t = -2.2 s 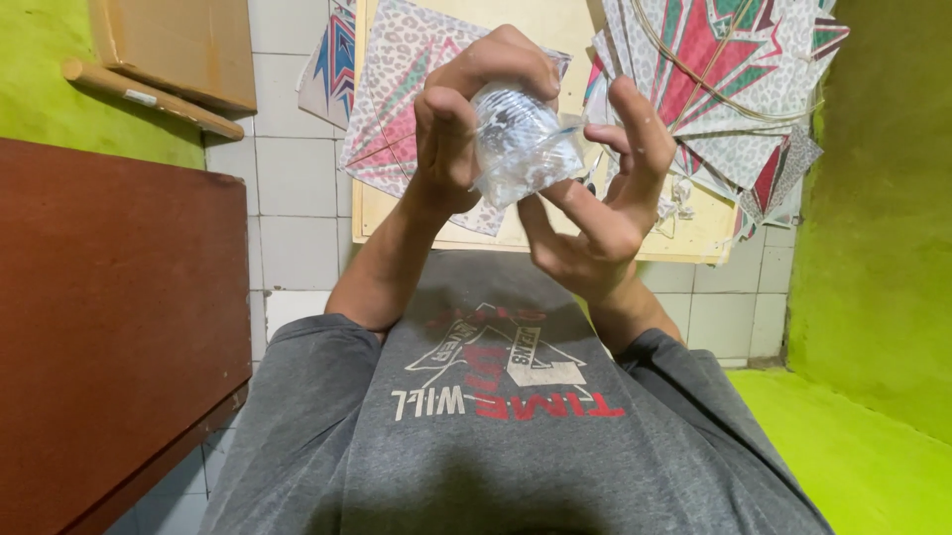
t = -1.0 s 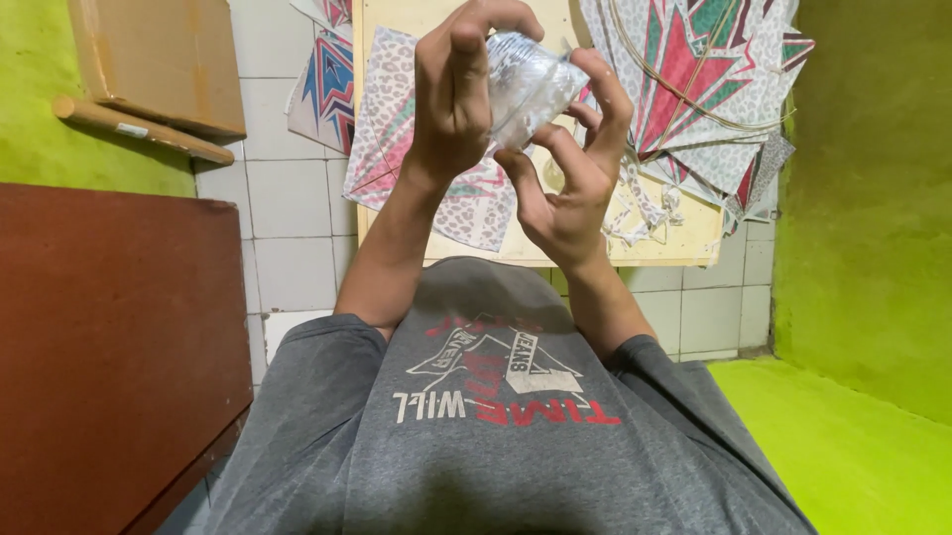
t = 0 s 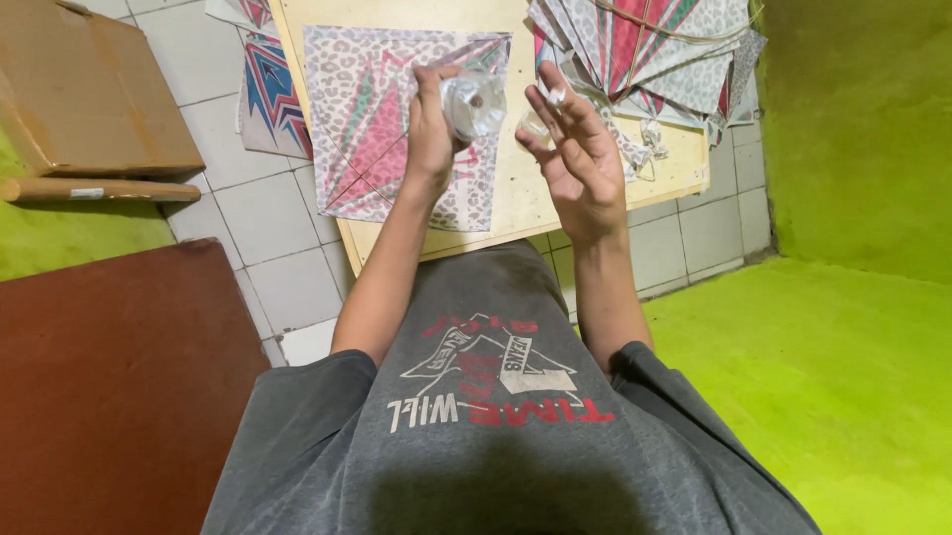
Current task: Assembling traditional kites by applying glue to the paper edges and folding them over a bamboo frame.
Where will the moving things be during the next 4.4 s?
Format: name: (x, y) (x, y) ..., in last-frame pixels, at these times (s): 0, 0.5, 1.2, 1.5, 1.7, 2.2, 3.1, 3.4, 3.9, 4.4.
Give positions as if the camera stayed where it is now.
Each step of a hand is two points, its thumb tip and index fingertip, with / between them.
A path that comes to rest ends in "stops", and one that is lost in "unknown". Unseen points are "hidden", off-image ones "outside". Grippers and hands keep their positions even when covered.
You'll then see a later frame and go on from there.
clear plastic glue jar: (472, 107) (547, 162) (622, 156) stops
pink and green leopard-print kite: (402, 126) (402, 126) (402, 126) (402, 126) (402, 165) (390, 162) (391, 164) (391, 160) (400, 153) (405, 149)
left hand: (416, 73)/(464, 75) (520, 136)/(536, 138) (445, 241)/(426, 231) (435, 227)/(403, 209) (432, 227)/(398, 204) (415, 225)/(378, 207) (392, 219)/(336, 207) (397, 225)/(336, 207) (453, 217)/(399, 191) (488, 211)/(447, 174)
right hand: (559, 146)/(557, 89) (539, 186)/(571, 102) (608, 168)/(639, 121) (598, 158)/(632, 119) (588, 160)/(626, 123) (472, 231)/(462, 195) (427, 238)/(405, 222) (426, 238)/(406, 222) (502, 220)/(487, 203) (499, 220)/(484, 202)

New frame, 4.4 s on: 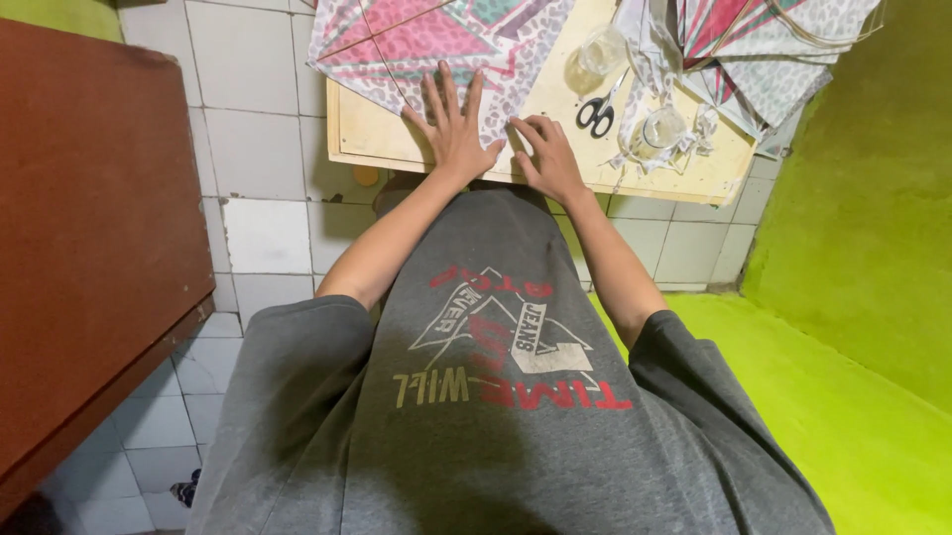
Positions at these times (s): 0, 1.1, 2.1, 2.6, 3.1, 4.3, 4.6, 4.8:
left hand: (506, 136)/(477, 71) (505, 102)/(470, 27) (524, 108)/(485, 34) (525, 108)/(485, 35) (526, 108)/(485, 34) (447, 84)/(417, 33) (424, 38)/outside (434, 22)/outside
right hand: (517, 149)/(510, 120) (535, 100)/(525, 67) (539, 95)/(527, 62) (538, 95)/(524, 82) (540, 95)/(526, 75) (539, 107)/(538, 81) (543, 99)/(549, 66) (547, 84)/(551, 45)

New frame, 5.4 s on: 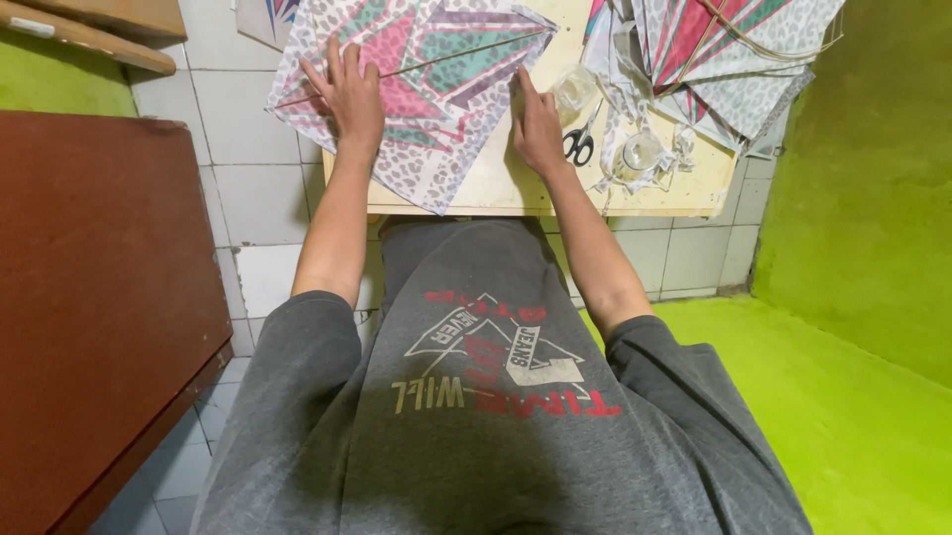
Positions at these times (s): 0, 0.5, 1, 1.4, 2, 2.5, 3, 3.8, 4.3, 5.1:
pink and green leopard-print kite: (409, 68) (396, 62) (379, 62) (407, 78) (398, 73) (396, 70) (398, 71) stops
left hand: (372, 80)/(376, 87) (361, 66)/(365, 64) (352, 61)/(351, 63) (326, 69)/(333, 42) (312, 103)/(310, 83) (311, 99)/(309, 80) (360, 91)/(342, 64) (485, 131)/(443, 69) stops
right hand: (519, 113)/(520, 67) (520, 108)/(522, 64) (511, 125)/(511, 78) (505, 134)/(507, 91) (509, 146)/(513, 111) (512, 146)/(512, 117) (512, 144)/(515, 110) (501, 150)/(496, 122) stops

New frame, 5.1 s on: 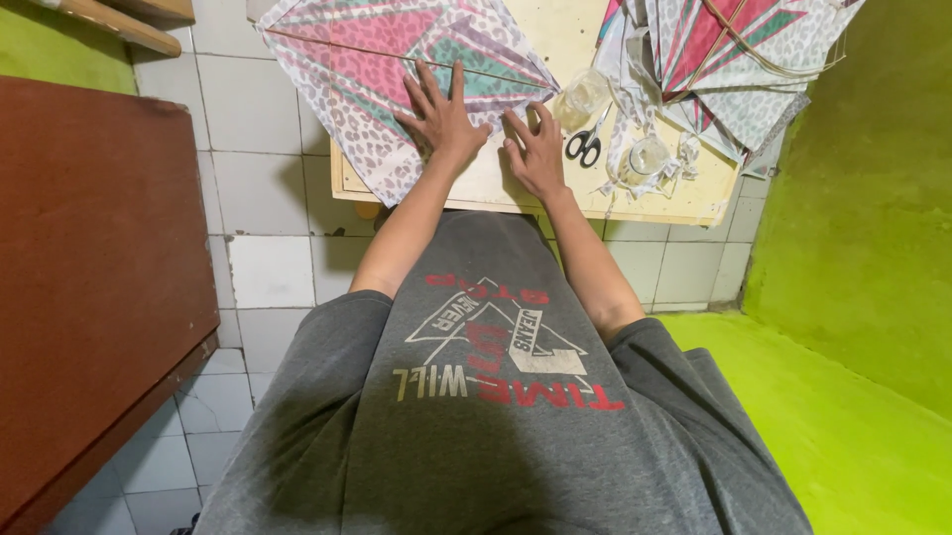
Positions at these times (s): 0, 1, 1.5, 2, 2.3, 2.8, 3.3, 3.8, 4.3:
left hand: (491, 123)/(455, 60) (492, 122)/(456, 60) (490, 125)/(454, 60) (489, 123)/(454, 59) (488, 124)/(453, 61) (467, 126)/(449, 79) (355, 56)/(347, 43) (318, 74)/(304, 51) (307, 78)/(319, 55)
right hand: (507, 137)/(504, 110) (505, 140)/(500, 108) (508, 136)/(514, 98) (510, 139)/(512, 105) (513, 134)/(523, 100) (534, 146)/(542, 120) (539, 142)/(547, 116) (536, 143)/(544, 119) (528, 148)/(535, 121)

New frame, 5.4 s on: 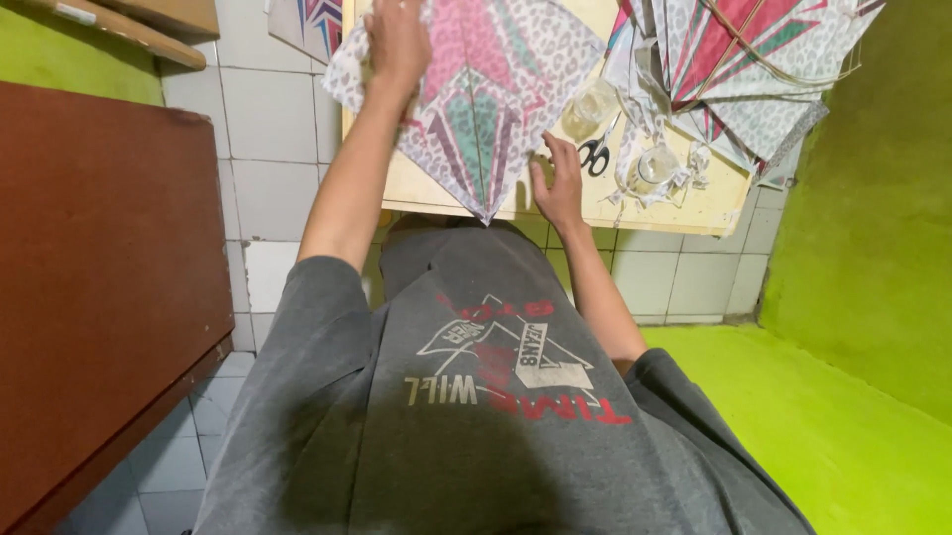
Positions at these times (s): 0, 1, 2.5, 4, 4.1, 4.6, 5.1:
left hand: (426, 23)/(420, 3) (475, 129)/(479, 140) (465, 136)/(470, 104) (479, 173)/(448, 118) stops
right hand: (533, 160)/(542, 130) (540, 172)/(547, 144) (511, 179)/(505, 152) (497, 187)/(488, 159) (498, 187)/(488, 159) (503, 182)/(486, 159) (500, 178)/(489, 149)

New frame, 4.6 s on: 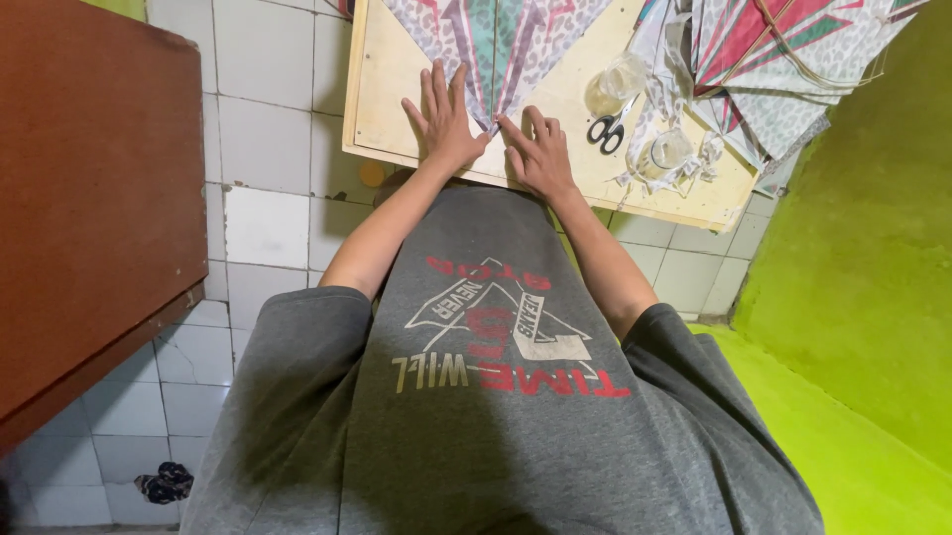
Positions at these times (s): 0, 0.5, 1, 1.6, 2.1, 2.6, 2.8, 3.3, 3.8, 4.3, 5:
right hand: (512, 143)/(499, 115) (510, 138)/(503, 104) (507, 144)/(501, 115) (511, 137)/(507, 102) (500, 144)/(494, 115) (510, 126)/(511, 92) (515, 124)/(511, 100) (526, 150)/(528, 118) (511, 147)/(501, 121) (513, 139)/(500, 106) (512, 142)/(499, 114)

